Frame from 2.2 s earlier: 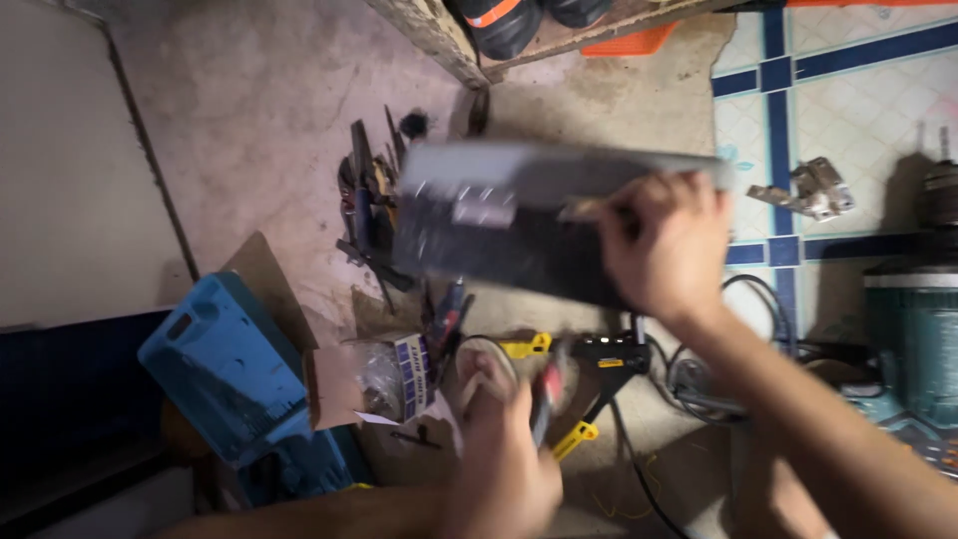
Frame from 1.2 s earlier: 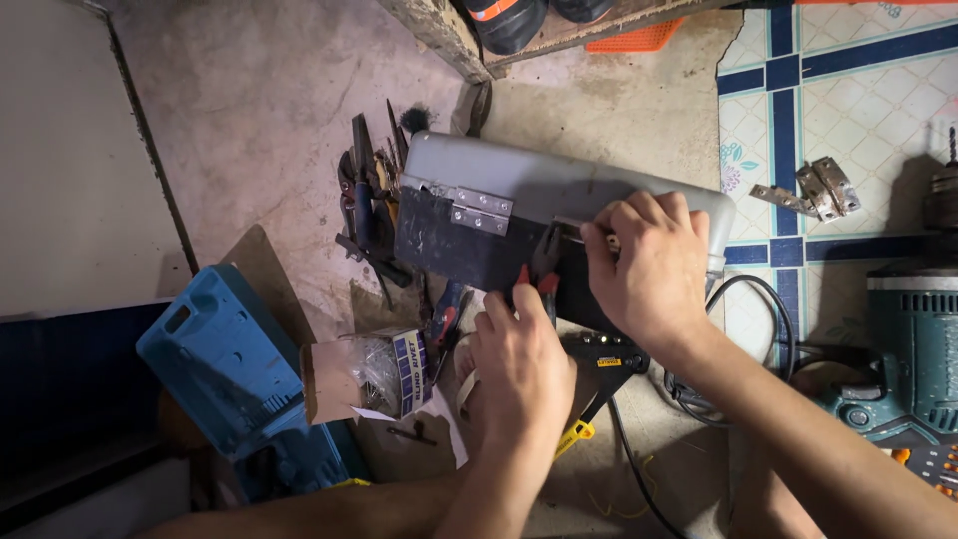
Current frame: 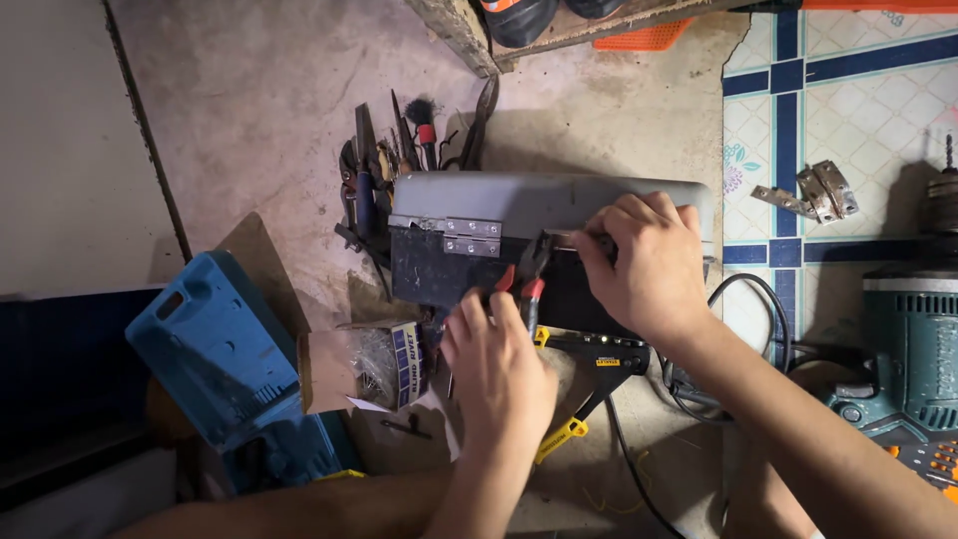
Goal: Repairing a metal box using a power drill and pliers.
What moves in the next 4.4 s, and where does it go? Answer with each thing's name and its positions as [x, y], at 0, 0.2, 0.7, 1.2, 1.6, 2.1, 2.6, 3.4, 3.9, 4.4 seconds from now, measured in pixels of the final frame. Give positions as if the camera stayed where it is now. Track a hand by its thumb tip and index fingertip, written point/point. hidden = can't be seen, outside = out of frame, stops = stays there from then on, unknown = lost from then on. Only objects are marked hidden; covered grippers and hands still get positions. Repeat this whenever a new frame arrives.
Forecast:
red and black combination pliers: [521, 284] [529, 284] [530, 290] [534, 295] [512, 326] [524, 327] [516, 321] [523, 309] [528, 298] [531, 297]
left hand: [519, 346]/[504, 302] [534, 347]/[516, 310] [531, 353]/[518, 315] [557, 365]/[556, 322] [535, 399]/[535, 351] [541, 405]/[545, 363] [521, 392]/[529, 348] [529, 383]/[507, 319] [533, 376]/[519, 318] [542, 376]/[519, 307]
right hand: [580, 240]/[595, 238] [580, 237]/[595, 237] [578, 239]/[593, 238] [580, 239]/[595, 237] [579, 263]/[583, 253] [578, 268]/[580, 258] [575, 273]/[580, 257] [581, 250]/[582, 241] stops

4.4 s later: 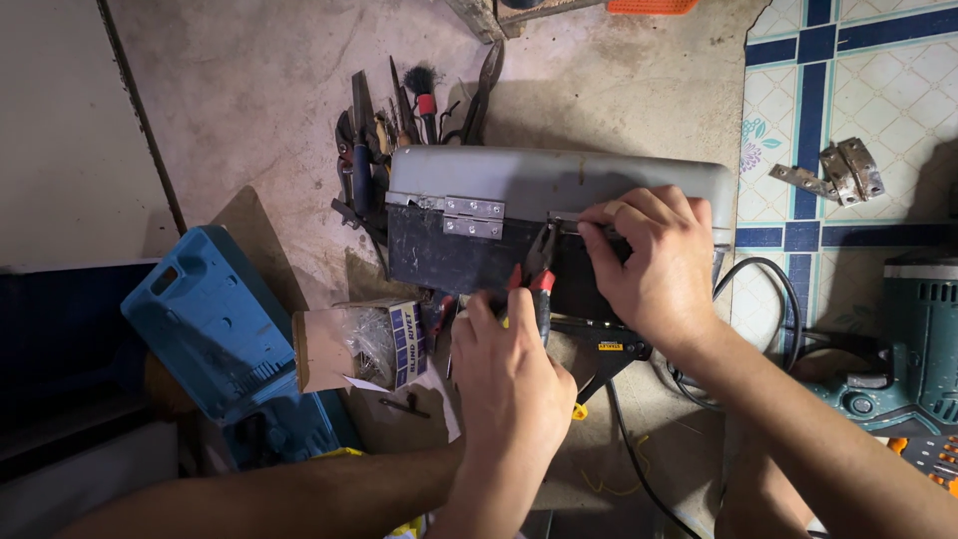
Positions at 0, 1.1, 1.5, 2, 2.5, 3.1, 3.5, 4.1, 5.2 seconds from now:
red and black combination pliers: [531, 279] [511, 285] [533, 273] [548, 287] [472, 244] [470, 223] [480, 223] [456, 428] [456, 428]
teal corded power drill: [921, 331] [921, 331] [921, 331] [921, 331] [921, 331] [921, 331] [921, 331] outside outside
left hand: [541, 360]/[519, 289] [518, 355]/[502, 291] [532, 340]/[517, 284] [550, 362]/[541, 335] [485, 310]/[458, 259] [500, 280]/[462, 240] [520, 272]/[506, 254] [819, 441]/[796, 403] outside
right hand: [586, 229]/[590, 222] [589, 220]/[595, 217] [588, 220]/[594, 220] [593, 219]/[598, 216] [585, 252]/[589, 237] [580, 245]/[586, 230] [592, 235]/[594, 224] [917, 323]/[952, 321] [799, 186]/[766, 213]

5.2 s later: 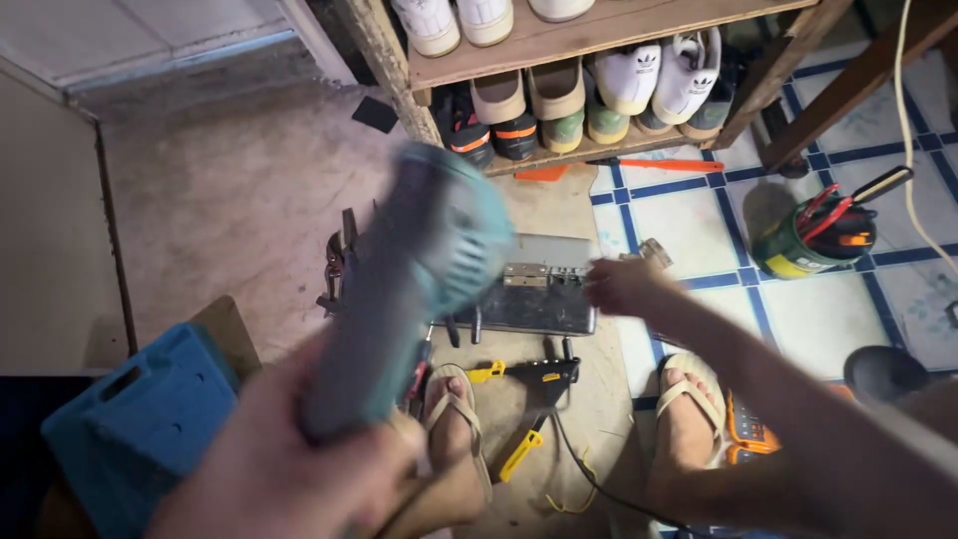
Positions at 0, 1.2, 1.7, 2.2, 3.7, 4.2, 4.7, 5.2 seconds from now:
grey and black hinged toolbox: [506, 281] [518, 269] [522, 267] [521, 267] [513, 268] stops
teal corded power drill: [419, 269] [452, 217] [452, 213] [454, 210] [460, 229] [459, 232] [456, 235] [453, 237]
left hand: [367, 499]/[361, 475] [442, 320]/[444, 333] [438, 315]/[435, 325] [439, 310]/[447, 305] [461, 327]/[460, 320] [459, 331]/[455, 329] stops
right hand: [605, 252]/[597, 272] [551, 285]/[552, 289] [550, 283]/[550, 289] [550, 283]/[548, 288] [549, 280]/[551, 285] stops

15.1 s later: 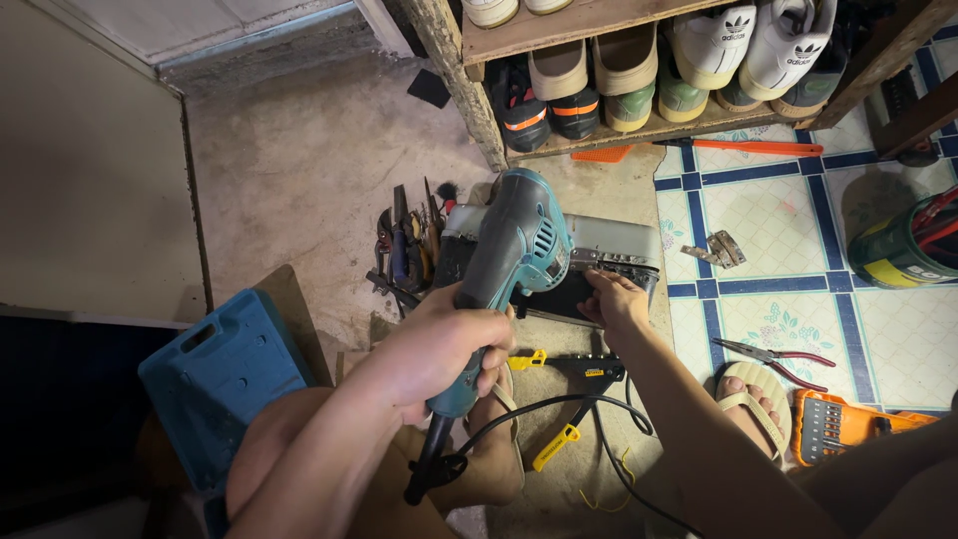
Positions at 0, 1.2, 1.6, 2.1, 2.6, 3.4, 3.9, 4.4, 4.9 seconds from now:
teal corded power drill: [510, 252] [495, 250] [504, 250] [500, 246] [494, 243] [495, 243] [496, 244] [476, 235] [468, 230]
left hand: [510, 334]/[504, 335] [495, 331]/[505, 314] [511, 333]/[517, 317] [506, 326]/[516, 310] [503, 322]/[511, 304] [503, 319]/[510, 308] [501, 321]/[509, 308] [477, 316]/[491, 294] [466, 310]/[485, 287]

